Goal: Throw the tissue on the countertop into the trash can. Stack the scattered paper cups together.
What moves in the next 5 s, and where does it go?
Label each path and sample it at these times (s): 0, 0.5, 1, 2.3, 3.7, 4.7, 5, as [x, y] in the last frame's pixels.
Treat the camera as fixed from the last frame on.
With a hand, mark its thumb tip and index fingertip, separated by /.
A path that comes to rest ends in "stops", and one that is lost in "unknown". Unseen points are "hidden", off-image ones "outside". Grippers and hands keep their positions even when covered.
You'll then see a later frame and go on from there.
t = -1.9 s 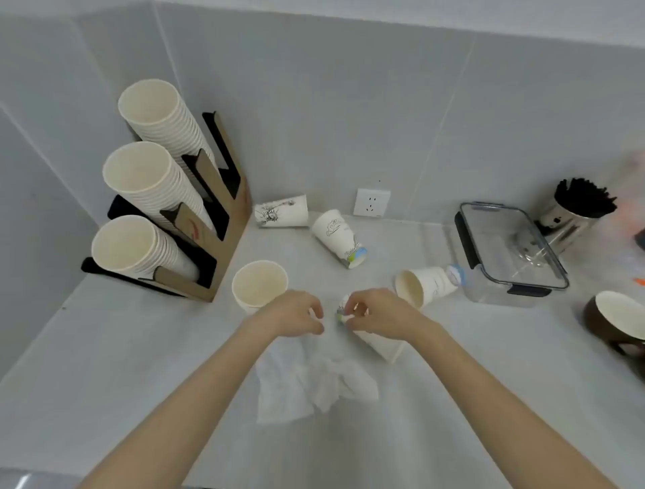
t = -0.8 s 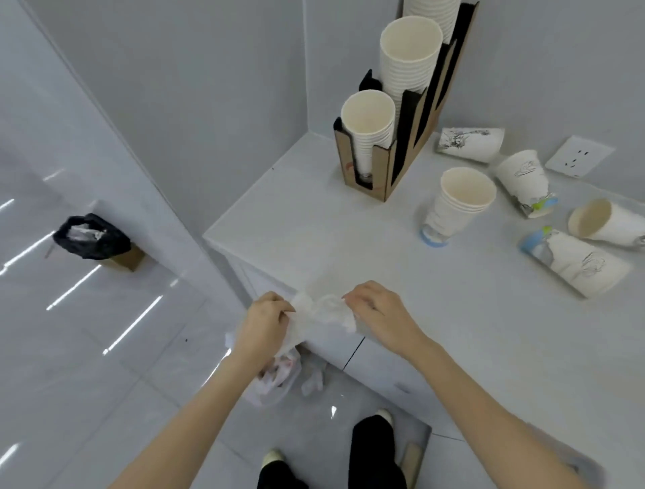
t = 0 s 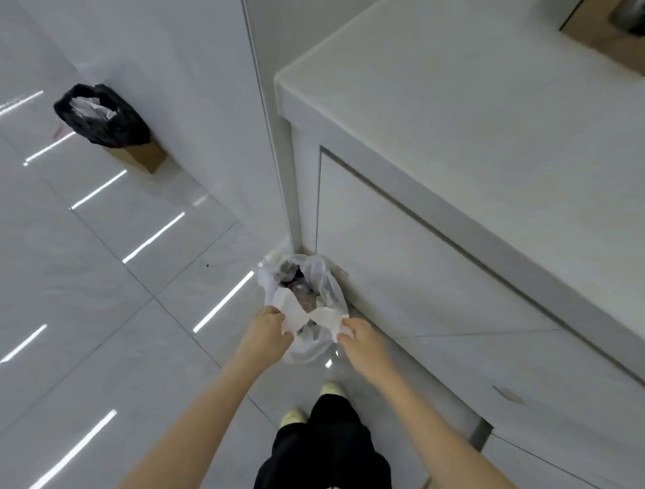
flat white tissue: [289, 309] [306, 304] hidden hidden hidden hidden hidden
crumpled white tissue: [329, 321] [315, 304] hidden hidden hidden hidden hidden
left hand: [286, 331]/[288, 328] [302, 313]/[302, 292] [355, 248]/[372, 226] outside outside outside outside
right hand: [341, 333]/[339, 318] [322, 306]/[321, 287] [370, 242]/[348, 224] outside outside unknown

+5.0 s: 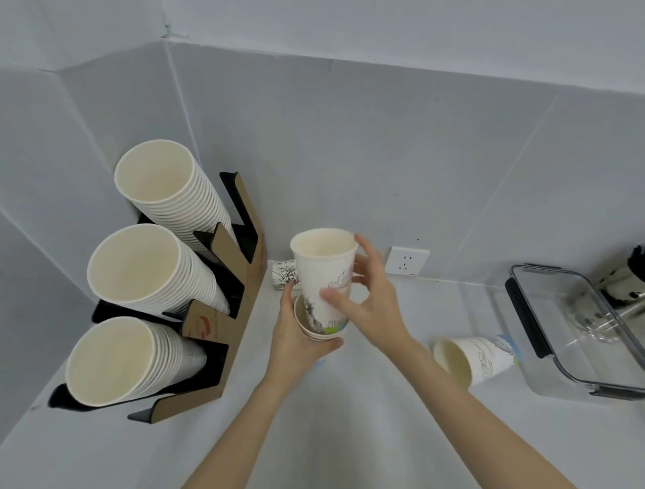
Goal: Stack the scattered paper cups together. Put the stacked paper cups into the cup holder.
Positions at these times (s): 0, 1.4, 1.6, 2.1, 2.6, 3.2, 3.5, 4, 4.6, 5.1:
short stack of paper cups with blue base: [317, 331] [307, 306] [308, 305] [314, 309] [380, 343] [382, 346] [379, 345] [369, 358] [150, 320] [57, 401]
printed paper cup with blue-green base: [324, 278] [306, 285] [306, 289] hidden hidden hidden hidden hidden hidden hidden
white paper cup with black drawing: [285, 273] [347, 219] [338, 230] [316, 285] [387, 318] [389, 322] [382, 331] hidden hidden hidden
printed paper cup with blue-green base: [475, 360] [475, 360] [475, 360] [475, 360] [483, 356] [458, 313] [449, 283] [380, 335] [20, 322] outside
left hand: [346, 343]/[296, 278] [326, 317]/[287, 265] [329, 316]/[286, 265] [339, 318]/[296, 264] [401, 361]/[369, 296] [400, 365]/[374, 303] [401, 364]/[366, 300] [395, 374]/[360, 307] [229, 360]/[78, 183] [115, 412]/[31, 328]
right hand: [322, 291]/[355, 235] [381, 213]/[378, 203] [373, 212]/[371, 200] [347, 298]/[334, 283] [456, 382]/[445, 317] [442, 336]/[460, 280] [438, 290]/[459, 233] [377, 334]/[389, 292] [248, 214]/[206, 212] [86, 349]/[47, 328]

